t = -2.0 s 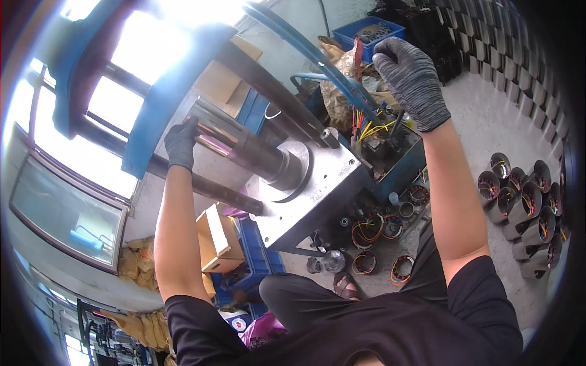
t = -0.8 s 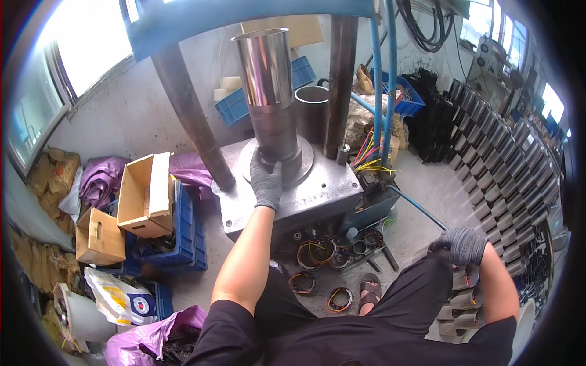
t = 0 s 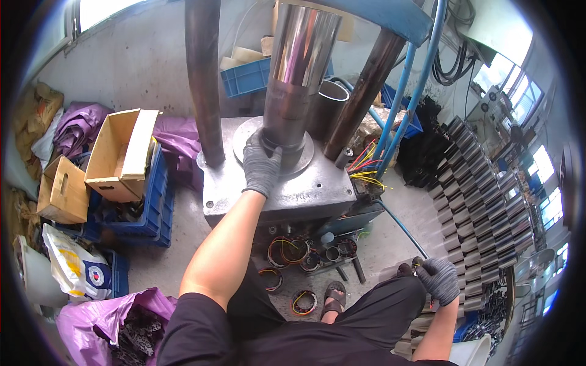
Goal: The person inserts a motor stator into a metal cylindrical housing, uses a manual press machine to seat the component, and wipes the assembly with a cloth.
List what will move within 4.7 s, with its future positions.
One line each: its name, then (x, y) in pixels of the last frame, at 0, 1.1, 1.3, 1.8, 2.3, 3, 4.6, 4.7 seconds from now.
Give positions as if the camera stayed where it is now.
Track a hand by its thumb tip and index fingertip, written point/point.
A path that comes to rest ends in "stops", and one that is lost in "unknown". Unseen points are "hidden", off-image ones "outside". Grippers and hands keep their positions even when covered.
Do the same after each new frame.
blue press lever with ball knob: (406, 231) (421, 197) (423, 194) (407, 227) stops
right hand: (414, 267)/(425, 272) (463, 171)/(461, 165) (460, 160)/(459, 153) (425, 265)/(423, 261) (423, 267)/(425, 268) (424, 264)/(428, 268) (430, 265)/(425, 259) (430, 268)/(424, 262)

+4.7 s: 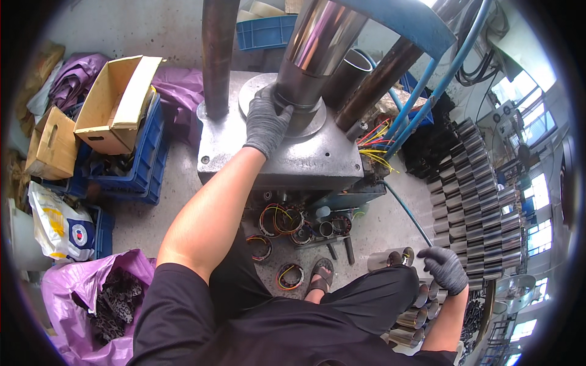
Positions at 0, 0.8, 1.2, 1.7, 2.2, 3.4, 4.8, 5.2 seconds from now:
blue press lever with ball knob: (410, 216) (410, 215) (411, 214) (410, 213) (412, 217) (434, 170) (436, 175) (422, 203)
left hand: (287, 107)/(275, 84) (288, 107)/(275, 84) (288, 108)/(275, 84) (288, 107)/(276, 84) (289, 107)/(276, 84) (294, 149)/(292, 136) (310, 167)/(303, 153) (334, 212)/(337, 192)
right hand: (428, 263)/(422, 256) (428, 261)/(424, 253) (429, 262)/(423, 254) (431, 259)/(425, 250) (428, 262)/(422, 257) (479, 139)/(478, 134) (477, 144)/(478, 144) (456, 226)/(458, 219)

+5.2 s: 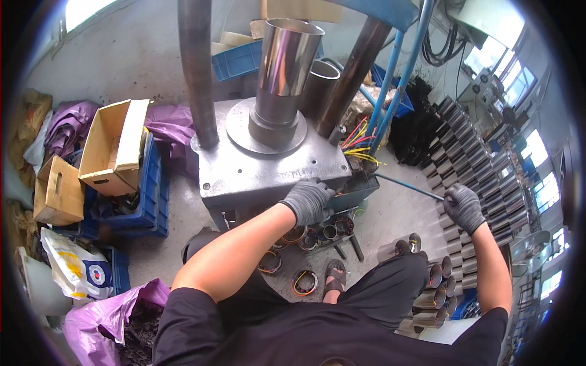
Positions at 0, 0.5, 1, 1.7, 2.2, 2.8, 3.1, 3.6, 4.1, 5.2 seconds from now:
shiny steel cylindrical housing: (288, 59) (289, 59) (314, 83) (318, 182) (322, 181) (337, 203) (350, 222) (403, 221) (424, 251) hidden
dark metal press sleeve: (277, 106) (277, 106) (276, 105) (300, 141) (316, 145) (318, 154) (312, 161) (273, 151) (268, 153) (312, 160)
blue press lever with ball knob: (412, 188) (401, 191) stops
left hand: (329, 213)/(329, 195) (319, 143)/(316, 146) (304, 152)/(299, 132) (291, 127)/(289, 119) (326, 120)/(304, 118) (341, 124)/(316, 126) (329, 122)/(307, 120) (271, 104)/(255, 108) (268, 106)/(255, 109) (283, 141)/(279, 131)
right hand: (448, 200)/(449, 194) (291, 37)/(294, 22) (310, 109)/(312, 108) (331, 210)/(330, 199) (341, 192)/(335, 194) (362, 214)/(356, 214) (379, 232)/(371, 232) (408, 217)/(405, 216) (419, 244)/(419, 245) (368, 209)/(363, 198)

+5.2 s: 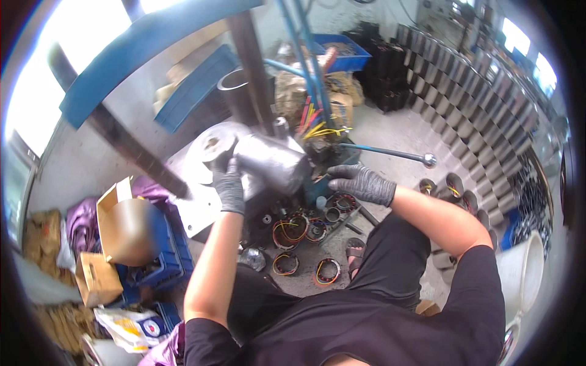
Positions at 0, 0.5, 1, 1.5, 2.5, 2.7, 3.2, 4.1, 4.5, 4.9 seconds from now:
dark metal press sleeve: (270, 162) (266, 160) (234, 131) (209, 120) (211, 139) (203, 137) stops
motor stator with coloured wires: (293, 227) (293, 227) (293, 227) (293, 227) (293, 227) (293, 227) (296, 227) (249, 194) (268, 168) (274, 164)
left hand: (234, 160)/(228, 152) (251, 161)/(260, 164) (226, 144)/(242, 141) (217, 138)/(234, 135) (207, 151)/(208, 150) (208, 152)/(212, 148) (217, 155)/(223, 156) (228, 166)/(233, 161) (276, 189)/(268, 164) (270, 191)/(265, 167)
right hand: (330, 187)/(326, 176) (274, 165)/(274, 159) (235, 153)/(236, 139) (217, 127)/(211, 120) (286, 236)/(279, 232) (330, 242)/(324, 239) (315, 230)/(307, 224) (297, 176)/(285, 170) (318, 149)/(298, 152) (321, 147)/(297, 159)

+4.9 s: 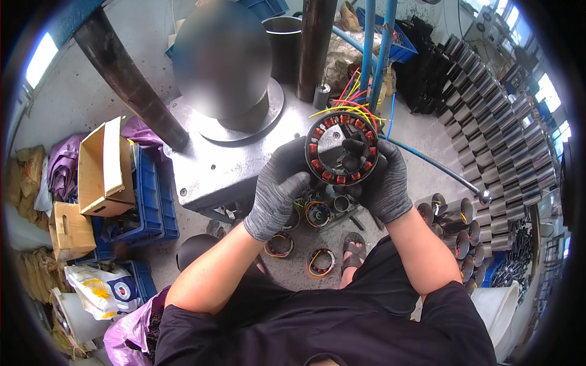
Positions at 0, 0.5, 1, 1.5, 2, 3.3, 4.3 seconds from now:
motor stator with coloured wires: (342, 148) (339, 148) (330, 153) (296, 125) (290, 124) (344, 179) (329, 196)
left hand: (311, 175)/(306, 140) (303, 171)/(302, 143) (301, 154)/(298, 144) (271, 138)/(270, 123) (263, 138)/(265, 122) (310, 168)/(317, 152) (317, 176)/(316, 151)
right hand: (382, 139)/(347, 143) (374, 137)/(343, 133) (366, 132)/(331, 139) (372, 130)/(342, 131) (349, 154)/(352, 125) (367, 145)/(334, 147) (348, 161)/(319, 165)

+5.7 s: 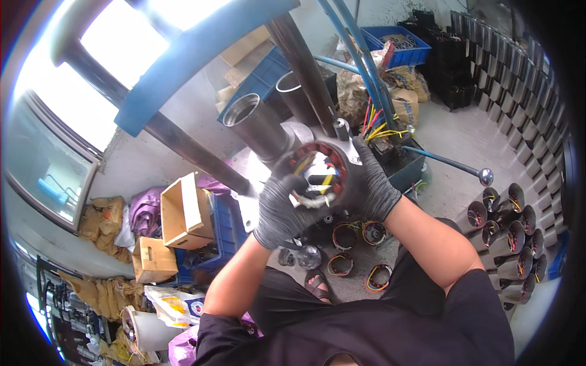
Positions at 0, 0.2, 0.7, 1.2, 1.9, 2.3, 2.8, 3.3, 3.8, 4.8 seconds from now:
motor stator with coloured wires: (315, 176) (249, 120) (231, 101) (232, 104) (235, 97) (232, 95) (233, 91) hidden hidden (262, 81)
left hand: (313, 188)/(305, 158) (266, 141)/(247, 129) (242, 113)/(232, 108) (247, 117)/(233, 107) (249, 113)/(234, 113) (242, 109)/(226, 95) (248, 96)/(238, 75) (243, 264)/(241, 259) (283, 315)/(284, 317) (280, 308)/(279, 308)
right hand: (357, 138)/(318, 163) (355, 137)/(332, 158) (332, 169)/(321, 178) (322, 202)/(314, 201) (369, 206)/(363, 182) (375, 199)/(372, 176) (371, 195)/(368, 172) (375, 212)/(360, 201) (411, 213)/(401, 213) (406, 220)/(399, 209)

